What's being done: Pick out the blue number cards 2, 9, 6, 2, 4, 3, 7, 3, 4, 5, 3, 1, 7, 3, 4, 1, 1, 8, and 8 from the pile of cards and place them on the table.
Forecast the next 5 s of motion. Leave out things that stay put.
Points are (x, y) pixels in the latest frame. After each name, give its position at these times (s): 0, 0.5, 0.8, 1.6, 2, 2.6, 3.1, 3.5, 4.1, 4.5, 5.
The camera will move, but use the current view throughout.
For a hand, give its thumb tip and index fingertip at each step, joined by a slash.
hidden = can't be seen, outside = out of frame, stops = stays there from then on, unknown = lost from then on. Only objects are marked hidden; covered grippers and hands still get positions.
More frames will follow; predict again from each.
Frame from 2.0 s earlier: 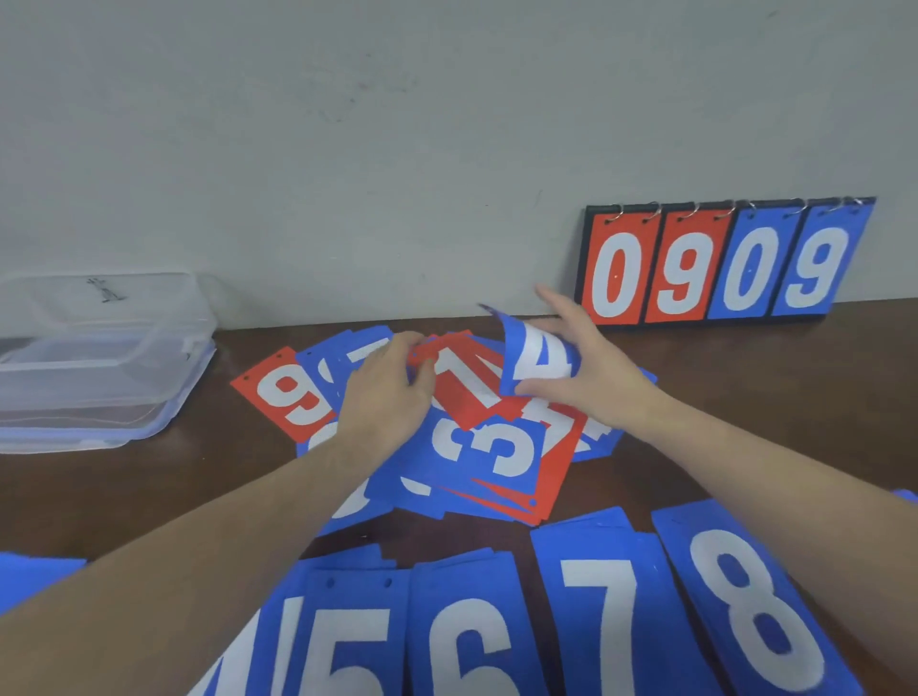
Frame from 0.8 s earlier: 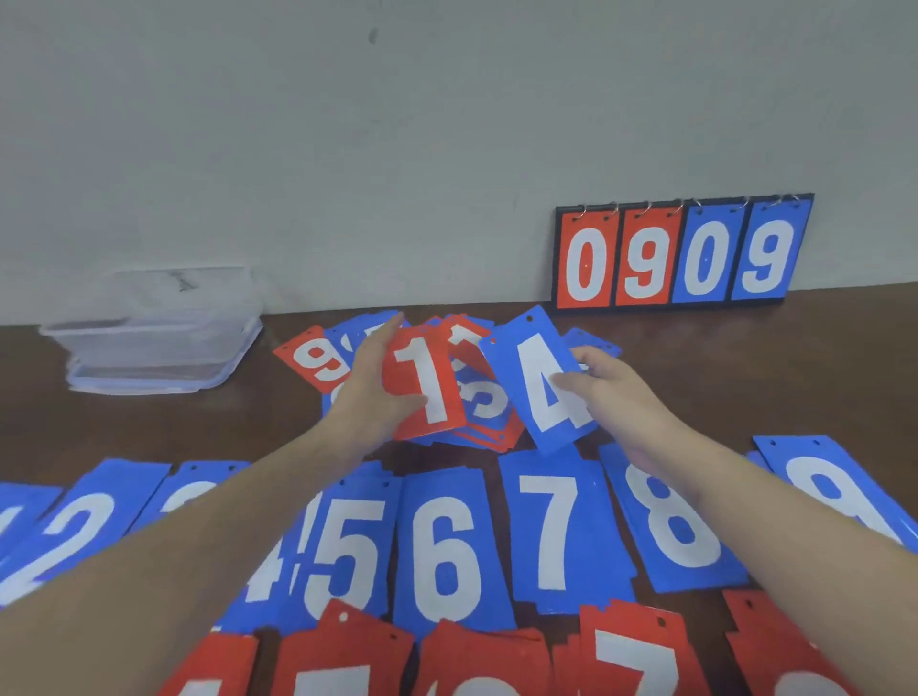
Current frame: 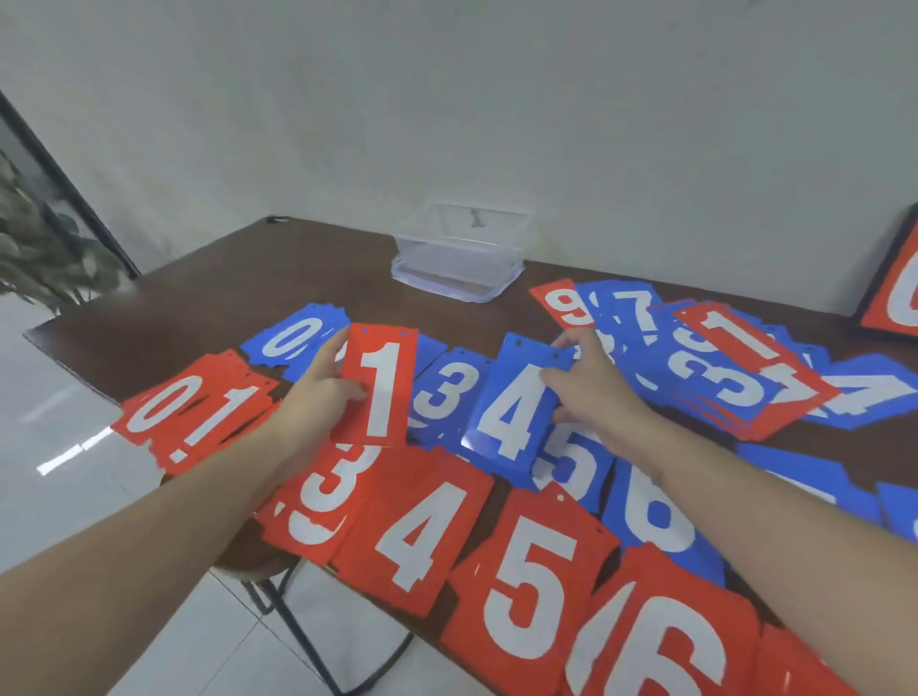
blue number 4 card: (514, 410) (498, 425) stops
red number 1 card: (376, 386) (281, 375) (224, 397) hidden hidden hidden hidden hidden hidden hidden (212, 413)
blue number 7 card: (634, 313) (634, 313) (634, 313) (634, 313) (634, 313) (634, 313) (640, 293) (597, 263) (486, 297) (381, 312) (242, 310)
red number 1 card: (734, 336) (734, 336) (734, 336) (734, 336) (734, 336) (727, 339) (724, 337) (709, 320) (576, 340) (463, 350) (280, 369)
left hand: (357, 398)/(356, 330) (265, 358)/(284, 321) (215, 369)/(235, 343) (423, 323)/(439, 314) (585, 312)/(596, 299) (658, 323)/(645, 287) (649, 306)/(643, 269) (597, 284)/(595, 230) (479, 315)/(478, 234) (369, 311)/(381, 272) (226, 314)/(230, 266)
right hand: (545, 371)/(550, 353) (471, 358)/(478, 331) (395, 348)/(399, 329) (535, 343)/(542, 322) (697, 341)/(699, 321) (710, 347)/(726, 308) (702, 345)/(729, 291) (718, 314)/(764, 252) (595, 320)/(611, 295) (486, 346)/(503, 316) (323, 353)/(327, 341)

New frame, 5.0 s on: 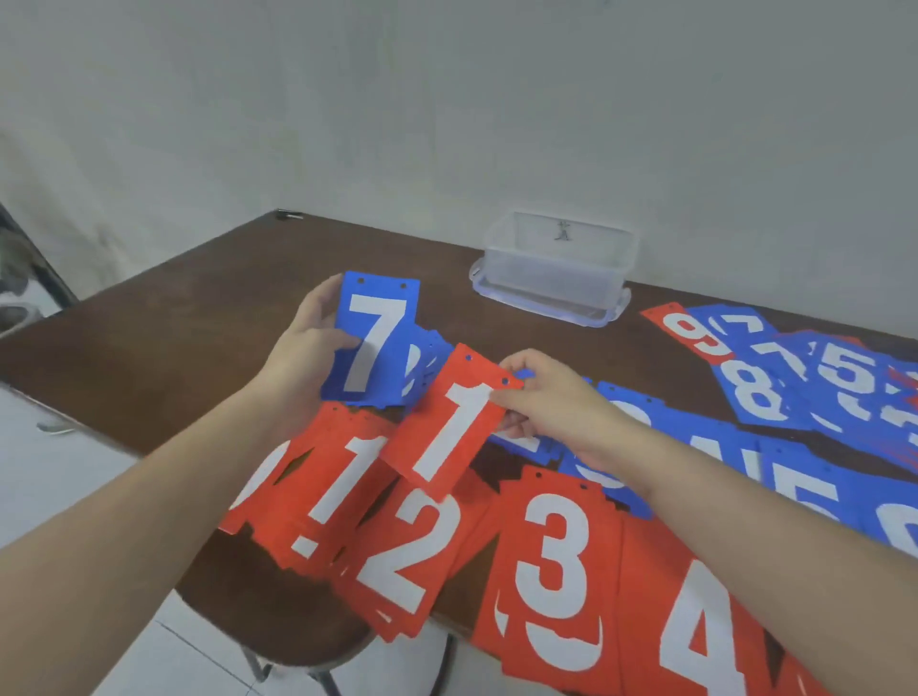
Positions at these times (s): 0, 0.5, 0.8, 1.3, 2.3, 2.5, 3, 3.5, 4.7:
blue number 7 card: (372, 340) (301, 377) (424, 367) (793, 420) outside stops
red number 1 card: (450, 422) (352, 493) stops
blue number 5 card: (846, 369) (846, 369) (846, 369) (846, 369) (846, 369) (846, 369) (846, 369) (896, 364) outside
left hand: (352, 347)/(354, 282) (283, 381)/(272, 313) (404, 370)/(398, 290) (765, 388)/(782, 335) (873, 400)/(855, 371) (830, 361)/(805, 329) (778, 353)/(765, 317) (785, 341)/(769, 309) (865, 380)/(869, 325)
right hand: (492, 398)/(492, 382) (382, 445)/(392, 410) (522, 390)/(522, 369) outside outside outside/(915, 372) (836, 387)/(843, 340) (883, 380)/(907, 318) outside

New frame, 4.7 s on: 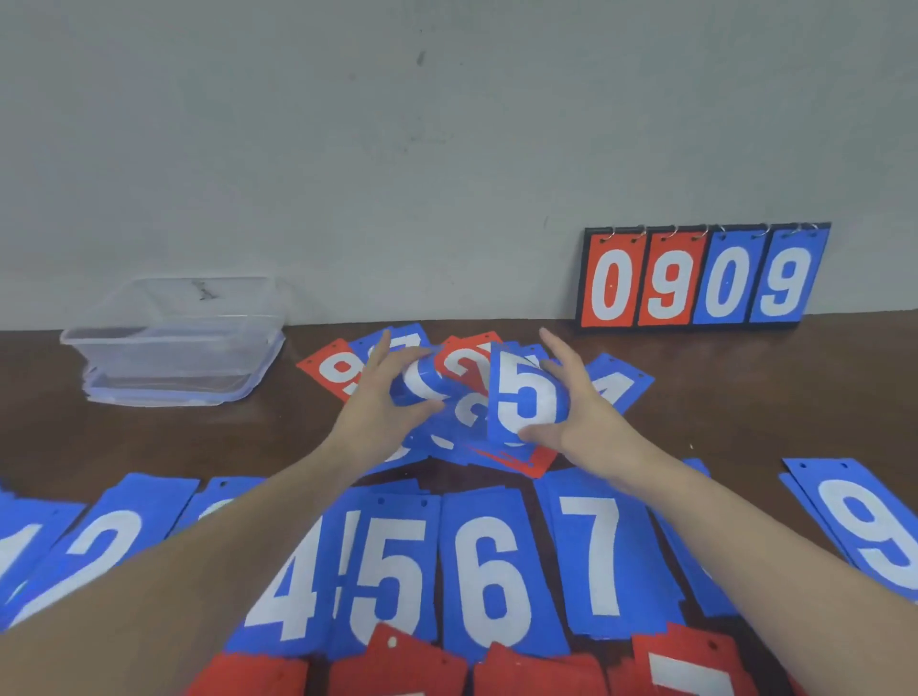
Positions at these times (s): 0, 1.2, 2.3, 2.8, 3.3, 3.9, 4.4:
blue number 5 card: (525, 396) (201, 479) (390, 535) (395, 579) stops
blue number 1 card: (423, 380) outside outside stops
red number 2 card: (468, 362) (468, 362) (468, 362) (468, 362) (468, 362) (506, 370) (502, 370)
left hand: (439, 401)/(431, 346) outside (257, 502)/(286, 467) (350, 454)/(370, 422) (436, 388)/(442, 376) (457, 416)/(468, 391) (467, 434)/(465, 382)
right hand: (524, 436)/(540, 335) (224, 478)/(217, 465) (410, 493)/(417, 460) (450, 473)/(448, 451) (485, 371)/(472, 356) (505, 365)/(514, 358) (489, 385)/(488, 330)

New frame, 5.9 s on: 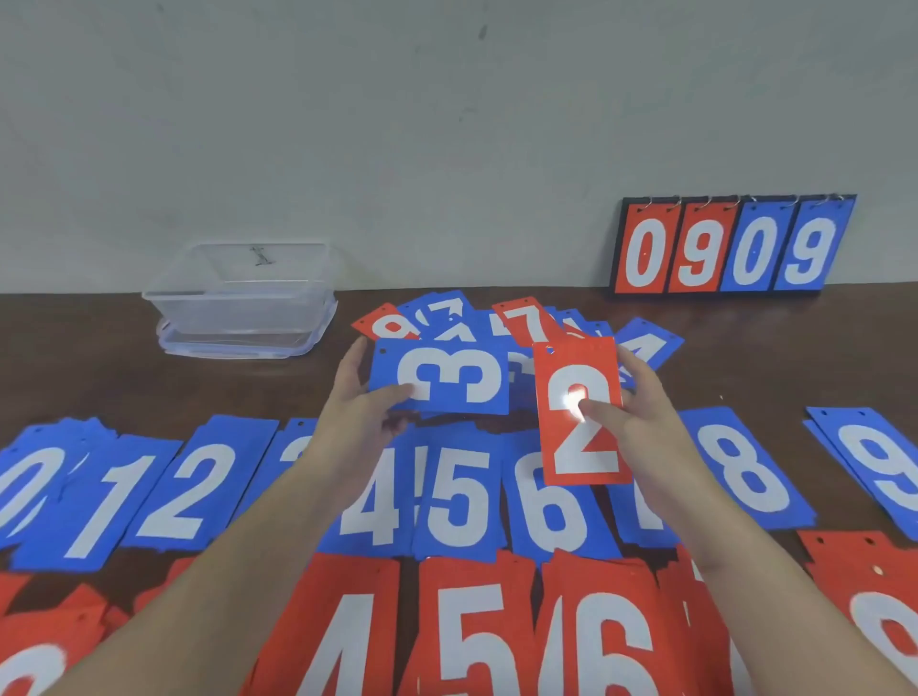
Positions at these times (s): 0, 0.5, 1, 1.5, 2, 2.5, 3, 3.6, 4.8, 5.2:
red number 2 card: (581, 412) (486, 422) (394, 445) (392, 461) (206, 522) outside (16, 650) stops
blue number 3 card: (442, 376) (307, 406) (151, 465) (274, 483) (276, 490) (277, 497) stops
blue number 3 card: hidden hidden (524, 371) (524, 371) (524, 371) (524, 371) (524, 371) (524, 371) (538, 361) (557, 365)
left hand: (413, 387)/(386, 339) (286, 412)/(277, 407) (148, 442)/(137, 438) (283, 440)/(273, 385) (96, 443)/(94, 412) outside (147, 409)/(157, 392) (438, 355)/(444, 329) (481, 345)/(458, 310) (453, 341)/(449, 312)
right hand: (580, 399)/(605, 350) (491, 386)/(499, 364) (400, 406)/(412, 386) (398, 423)/(422, 394) (246, 470)/(251, 430) (50, 609)/(46, 555) (247, 477)/(245, 447) (505, 381)/(521, 348) (532, 378)/(558, 321) (561, 360)/(584, 326)

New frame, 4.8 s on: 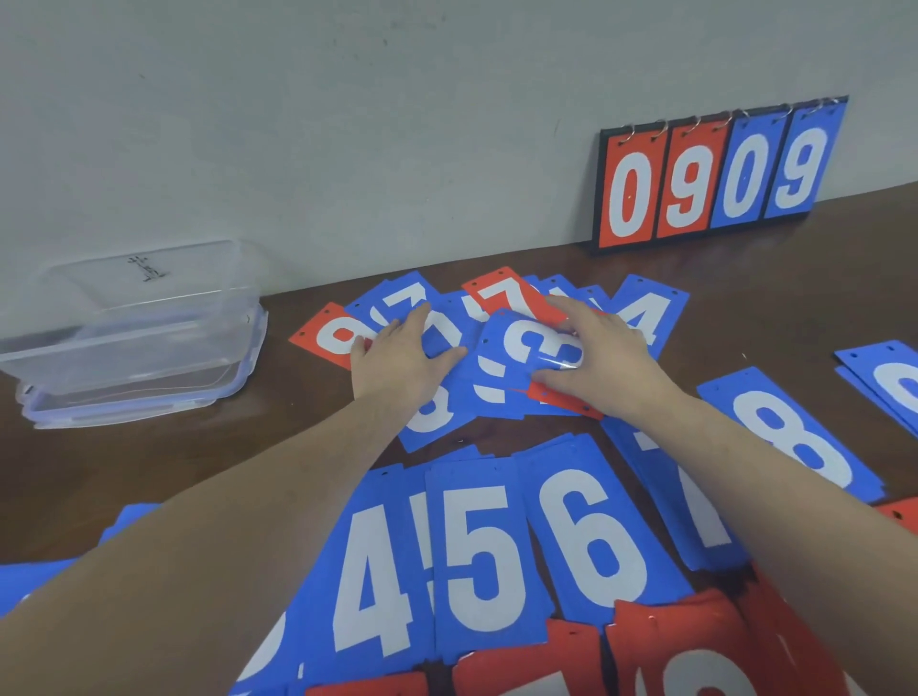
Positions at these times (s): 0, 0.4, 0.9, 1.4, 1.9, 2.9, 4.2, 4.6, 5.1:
blue number 3 card: (534, 349) (558, 352) (590, 352) (592, 358) (619, 364) (449, 402) (409, 505) (367, 526) (231, 602)
red number 4 card: (562, 397) (562, 397) (562, 397) (562, 397) (544, 393) (356, 507) outside outside outside
left hand: (461, 340)/(423, 299) (426, 341)/(413, 305) (519, 378)/(477, 327) (491, 366)/(470, 317) (568, 412)/(555, 339) (358, 507)/(385, 391) (325, 683)/(336, 636) (220, 594)/(236, 589) (36, 585)/(62, 565)
right hand: (531, 373)/(549, 296) (564, 347)/(583, 299) (604, 338)/(618, 302) (610, 346)/(624, 307) (636, 357)/(646, 332) (470, 398)/(461, 395) (408, 528)/(458, 381) (386, 491)/(396, 474) (256, 564)/(240, 504)

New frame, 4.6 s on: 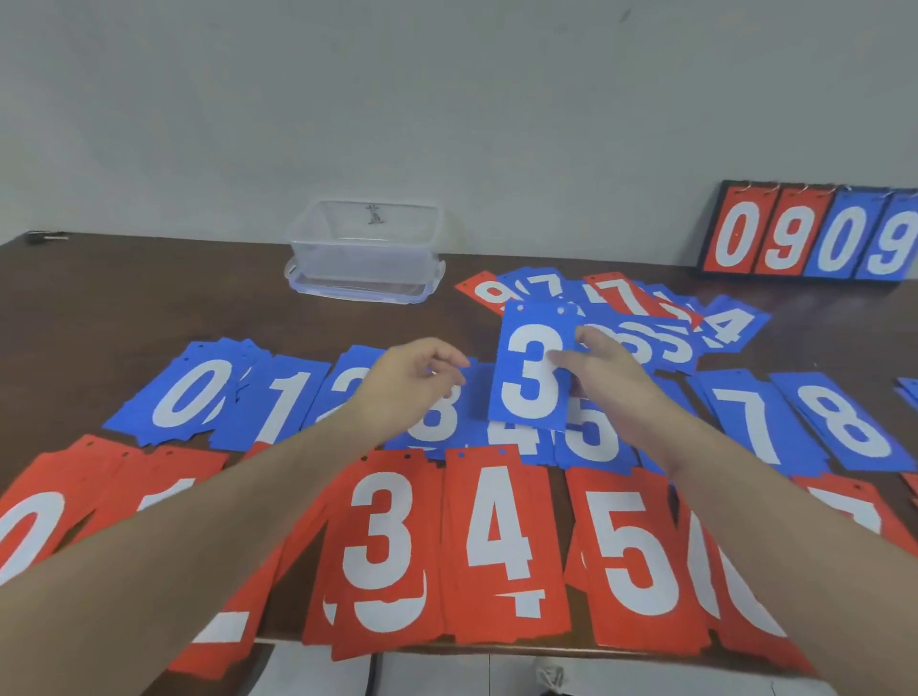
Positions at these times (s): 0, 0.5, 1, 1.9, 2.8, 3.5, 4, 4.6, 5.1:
blue number 3 card: (532, 367) (429, 401) (425, 414) (425, 414) (425, 414) (425, 414) (425, 414) hidden hidden
blue number 7 card: (542, 284) (542, 284) (542, 284) (542, 284) (546, 264) (492, 269) (390, 314) (341, 357) (471, 383)
blue number 3 card: (628, 346) (628, 346) (628, 346) (628, 346) (602, 323) (637, 302) (519, 323) (431, 404) (420, 420)
left hand: (450, 372)/(466, 366) (352, 343)/(370, 334) (463, 309)/(475, 305) (560, 303)/(545, 278) (547, 264)/(542, 238) (486, 285)/(451, 212) (366, 304)/(372, 276) (310, 341)/(298, 286) (445, 346)/(427, 325)
right hand: (547, 352)/(553, 346) (448, 384)/(445, 348) (544, 344)/(536, 329) (603, 351)/(579, 308) (607, 347)/(593, 287) (642, 298)/(659, 260) (536, 294)/(533, 295) (449, 379)/(447, 349) (539, 346)/(533, 326)

